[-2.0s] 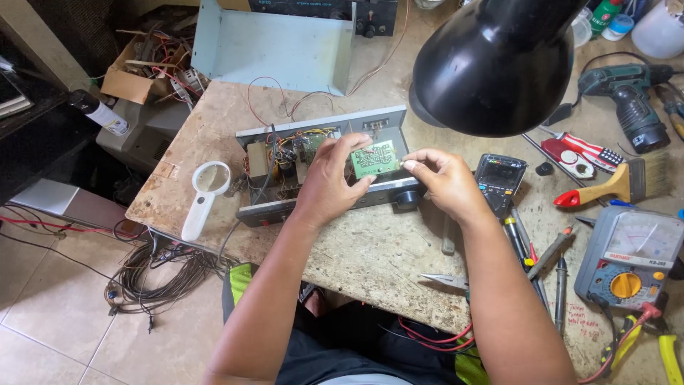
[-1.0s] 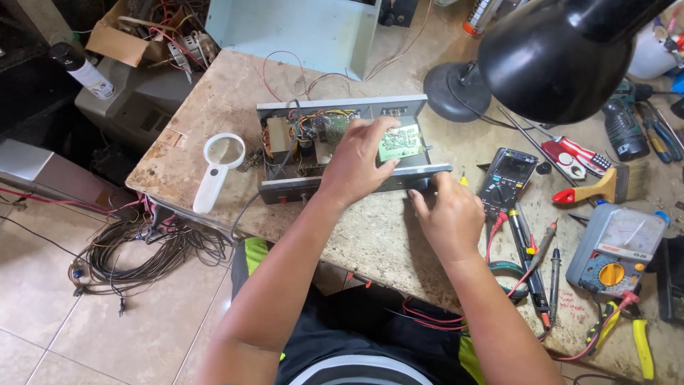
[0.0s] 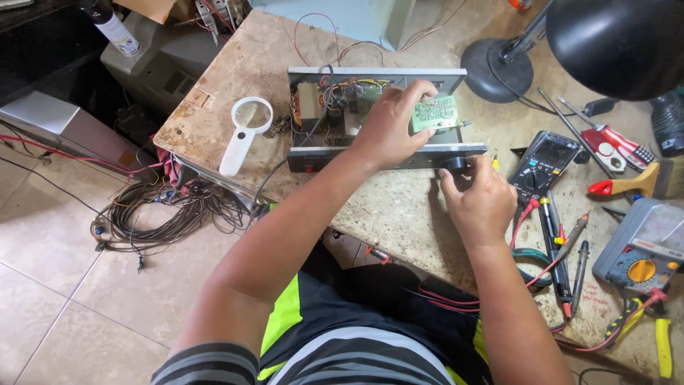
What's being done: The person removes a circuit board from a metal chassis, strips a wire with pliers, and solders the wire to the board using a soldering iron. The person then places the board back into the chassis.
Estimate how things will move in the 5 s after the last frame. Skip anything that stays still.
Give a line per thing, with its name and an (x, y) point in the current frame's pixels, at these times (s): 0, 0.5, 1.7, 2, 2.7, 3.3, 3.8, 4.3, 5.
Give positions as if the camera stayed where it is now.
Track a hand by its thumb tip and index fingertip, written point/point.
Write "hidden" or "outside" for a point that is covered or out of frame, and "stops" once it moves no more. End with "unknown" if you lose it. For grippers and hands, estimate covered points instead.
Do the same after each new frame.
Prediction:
right hand: (444, 175)/(470, 164) (347, 185)/(363, 182) (342, 177)/(343, 191) (337, 175)/(348, 185) (338, 183)/(341, 186) (337, 183)/(343, 188) (369, 174)/(376, 169) (454, 234)/(461, 204) (514, 260)/(517, 249)

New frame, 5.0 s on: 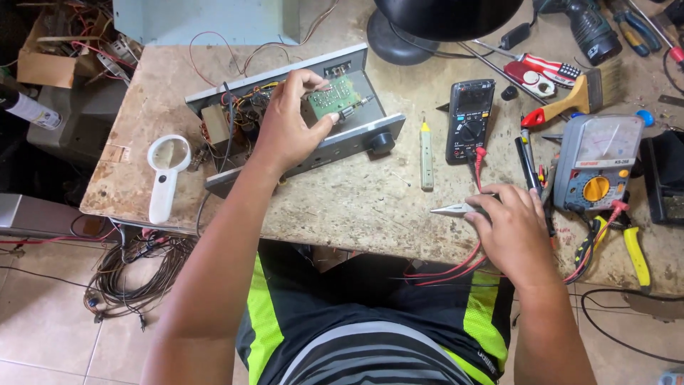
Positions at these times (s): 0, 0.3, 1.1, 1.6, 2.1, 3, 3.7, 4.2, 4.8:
left hand: (333, 120)/(317, 87) (336, 122)/(321, 86) (337, 124)/(326, 83) stops
right hand: (467, 216)/(468, 203) (437, 138)/(438, 138) (381, 104)/(375, 106) (380, 97)/(377, 109) stops

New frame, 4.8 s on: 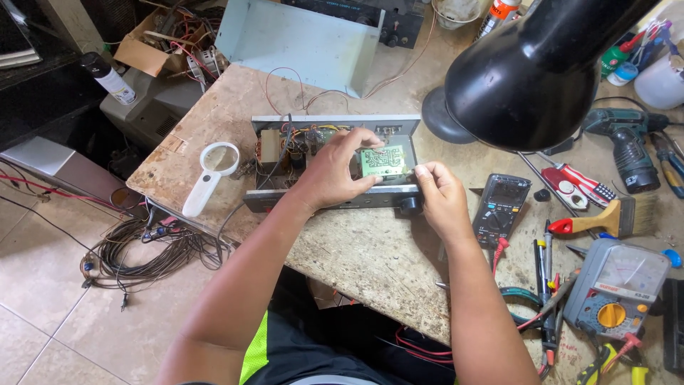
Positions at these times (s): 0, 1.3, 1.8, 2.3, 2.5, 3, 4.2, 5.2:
white magnifying glass: (211, 176) (211, 176) (211, 176) (211, 176) (211, 176) (211, 176) (211, 176) (214, 109)
small loose metal potentiometer: (245, 168) (245, 168) (245, 168) (245, 168) (245, 168) (245, 168) hidden (246, 114)
left hand: (374, 181)/(377, 146) (374, 177)/(373, 143) (375, 176)/(376, 144) (377, 179)/(377, 146) (376, 181)/(377, 148) (376, 181)/(378, 149) (280, 143)/(276, 116) (233, 122)/(247, 104)
right hand: (422, 167)/(414, 174) (410, 203)/(422, 170) (415, 171)/(410, 167) (420, 168)/(414, 170) (419, 171)/(414, 180) (415, 171)/(415, 179) (409, 181)/(413, 172) (409, 184)/(411, 177)

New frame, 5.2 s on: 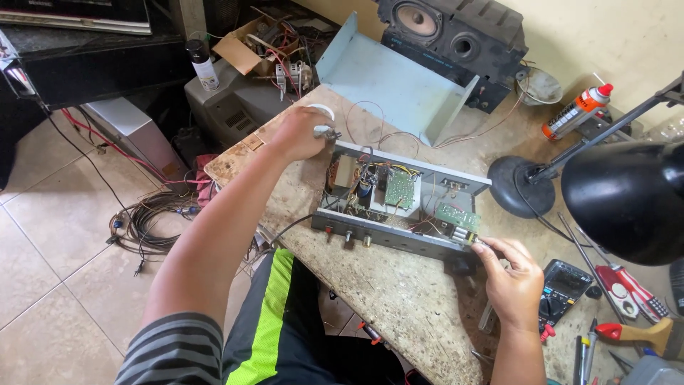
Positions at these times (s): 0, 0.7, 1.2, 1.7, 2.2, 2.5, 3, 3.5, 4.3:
small green circuit board with potentiometer: (457, 218) (453, 227) (443, 233) (445, 229) (446, 232) (452, 228) (445, 225) (446, 228) (453, 227)
open metal amplifier chassis: (400, 201) (388, 222) (384, 236) stops
thin reddish wire: (381, 140) (381, 140) (381, 140) (382, 148) (403, 138) (393, 143) (383, 143) (379, 149) (391, 149)
left hand: (319, 140)/(335, 127) (307, 178)/(308, 177) (328, 171)/(323, 178) (380, 160)/(379, 162) (409, 135)/(405, 146) (395, 134)/(382, 149) (371, 135)/(370, 149) (366, 137)/(363, 142) (447, 251)/(442, 213)
right hand: (476, 247)/(479, 240) (475, 248)/(479, 243) (470, 254)/(472, 248) (470, 251)/(474, 245) (469, 244)/(471, 241) (473, 222)/(473, 228) (470, 197)/(477, 229) (477, 208)/(483, 238) (472, 210)/(466, 237)

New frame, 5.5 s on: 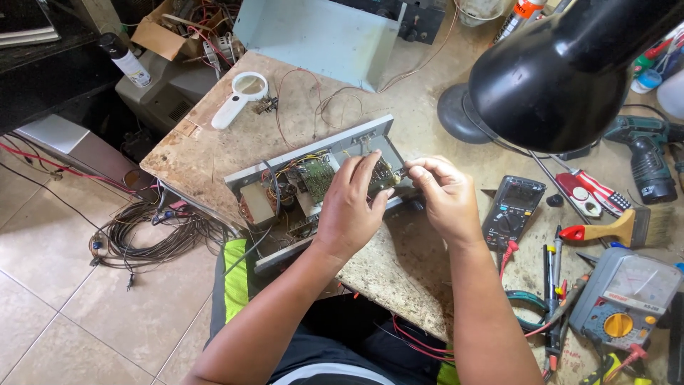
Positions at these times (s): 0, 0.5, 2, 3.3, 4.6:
right hand: (411, 166)/(408, 163) (410, 166)/(415, 166) (410, 167)/(412, 167) (405, 169)/(412, 172) (415, 175)/(421, 154)

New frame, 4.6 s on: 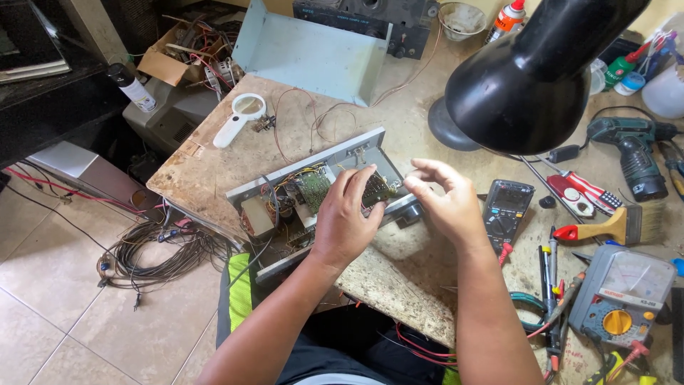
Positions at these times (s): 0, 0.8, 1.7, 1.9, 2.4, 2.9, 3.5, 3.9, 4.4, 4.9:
small green circuit board with potentiometer: (375, 189) (381, 192) (376, 181) (378, 181) (380, 183) (378, 181) (386, 176) (384, 177) (381, 182) (383, 186)
left hand: (382, 206)/(373, 166) (378, 206)/(378, 169) (308, 213)/(299, 195) (251, 220)/(231, 211) (204, 230)/(182, 223) (361, 202)/(364, 168) (382, 198)/(386, 152) (381, 198)/(386, 151) (355, 182)/(366, 170) (357, 195)/(377, 170)
right hand: (408, 182)/(412, 162) (393, 201)/(396, 179) (396, 179)/(402, 167) (400, 175)/(405, 166) (402, 172)/(405, 170) (402, 175)/(405, 176) (402, 175)/(404, 173) (400, 179)/(404, 168) (405, 177)/(406, 168) (403, 184)/(405, 160)

